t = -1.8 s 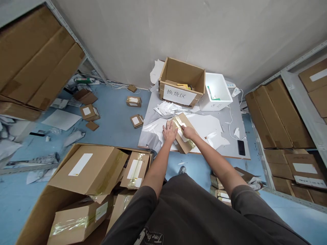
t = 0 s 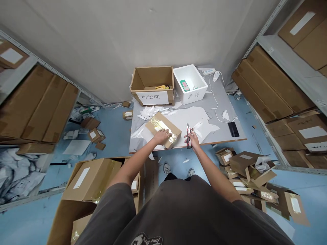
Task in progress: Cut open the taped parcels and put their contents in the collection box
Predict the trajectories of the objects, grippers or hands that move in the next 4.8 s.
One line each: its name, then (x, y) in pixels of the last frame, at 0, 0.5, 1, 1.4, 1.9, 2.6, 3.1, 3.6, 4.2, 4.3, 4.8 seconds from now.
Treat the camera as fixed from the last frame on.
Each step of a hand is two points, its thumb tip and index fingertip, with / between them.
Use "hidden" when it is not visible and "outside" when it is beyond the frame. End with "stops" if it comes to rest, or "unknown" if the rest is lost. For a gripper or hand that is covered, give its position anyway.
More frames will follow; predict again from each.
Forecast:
left hand: (164, 145)/(171, 136) (172, 144)/(174, 132) (174, 146)/(175, 132) (174, 146)/(175, 133) (174, 146)/(175, 133) (174, 146)/(174, 133) (173, 145)/(174, 133) (172, 134)/(173, 126) stops
right hand: (188, 131)/(188, 133) (185, 135)/(184, 137) (187, 133)/(188, 137) (186, 135)/(188, 138) (185, 136)/(188, 138) (184, 136)/(187, 138) (184, 139)/(188, 141) (188, 134)/(190, 138) (186, 135)/(185, 134) (186, 134)/(185, 132) (186, 133)/(185, 131)

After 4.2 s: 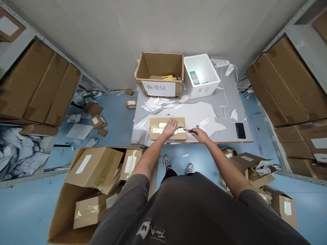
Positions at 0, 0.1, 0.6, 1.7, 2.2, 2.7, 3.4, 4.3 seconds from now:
red and black utility knife: (192, 131) (191, 130) (192, 128) (189, 117) (186, 136) (184, 127) (184, 127) hidden
left hand: (178, 128)/(178, 121) (178, 129)/(178, 122) (178, 130)/(178, 123) (165, 137)/(161, 128) (170, 140)/(162, 135) (171, 141)/(170, 134) (167, 145)/(173, 132) (168, 144)/(171, 130)
right hand: (191, 133)/(190, 131) (191, 132)/(190, 129) (191, 130)/(190, 128) (185, 117)/(188, 119) (181, 137)/(187, 138) (178, 131)/(184, 129) (178, 131)/(184, 130) unknown

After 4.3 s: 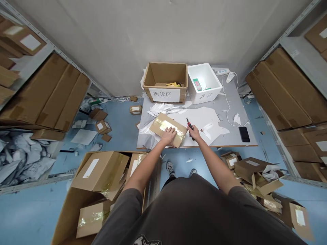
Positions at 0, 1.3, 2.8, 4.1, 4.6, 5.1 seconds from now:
red and black utility knife: hidden (193, 139) (197, 139) (193, 136) (212, 136) (221, 134)
left hand: (174, 147)/(177, 133) (176, 147)/(178, 133) (177, 135)/(184, 126) (180, 137)/(182, 130) (179, 134)/(180, 129) (179, 134)/(180, 129)

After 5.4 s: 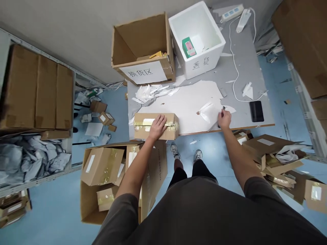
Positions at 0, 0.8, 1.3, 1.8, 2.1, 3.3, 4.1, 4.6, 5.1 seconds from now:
small taped cardboard parcel: (156, 127) (157, 124) (155, 117) (154, 115) (151, 118) (152, 122) (154, 117) stops
left hand: (166, 125)/(167, 118) (146, 127)/(146, 118) (152, 136)/(149, 128) (151, 128)/(144, 120) (134, 128)/(132, 120) (152, 141)/(155, 139) (158, 140)/(159, 138) stops
right hand: (220, 112)/(220, 110) (163, 136)/(162, 128) (163, 116)/(162, 110) (157, 126)/(164, 118) (156, 129)/(164, 117) (169, 121)/(171, 126) (153, 104)/(151, 94) (159, 106)/(162, 101) unknown

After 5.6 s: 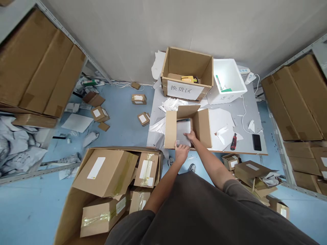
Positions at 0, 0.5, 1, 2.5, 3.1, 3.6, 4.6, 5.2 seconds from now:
small taped cardboard parcel: (186, 129) (167, 126) (171, 127) stops
dark-covered book: hidden (190, 128) (217, 132) (208, 135) (212, 134) (207, 133) (202, 133) (203, 134)
white foam wrapping sheet: (183, 133) (195, 133) (232, 138) (213, 134) (212, 130) (207, 132) (219, 131) (219, 149)
left hand: (189, 150)/(189, 149) (173, 147)/(175, 147) (207, 137)/(202, 131) (203, 138)/(199, 135) (201, 135)/(198, 131) (191, 140)/(187, 136) (193, 145)/(189, 139) (196, 140)/(194, 138)
right hand: (183, 133)/(186, 131) (193, 131)/(195, 125) (224, 136)/(221, 130) (217, 133)/(215, 134) (206, 129)/(202, 131) (198, 136)/(205, 131) (210, 135)/(209, 133) (212, 135)/(210, 132)

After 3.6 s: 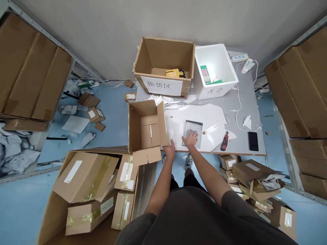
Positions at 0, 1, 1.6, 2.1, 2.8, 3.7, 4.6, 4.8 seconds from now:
dark-covered book: (193, 133) (186, 134) (187, 134) (190, 133) (194, 121) (187, 125) (201, 115) (193, 110)
white foam wrapping sheet: (183, 134) (194, 133) (187, 149) stops
left hand: (172, 142)/(169, 137) (177, 146)/(173, 139) (181, 141)/(179, 138) (185, 139)/(184, 135) (182, 131)/(178, 121) (185, 143)/(183, 126) (212, 145)/(196, 118) (203, 139)/(193, 119)
right hand: (183, 137)/(191, 130) (194, 136)/(194, 134) (196, 135)/(196, 131) (196, 136)/(196, 136) (209, 133)/(206, 127) (207, 145)/(208, 127) (203, 151)/(206, 136) (197, 162)/(198, 137)

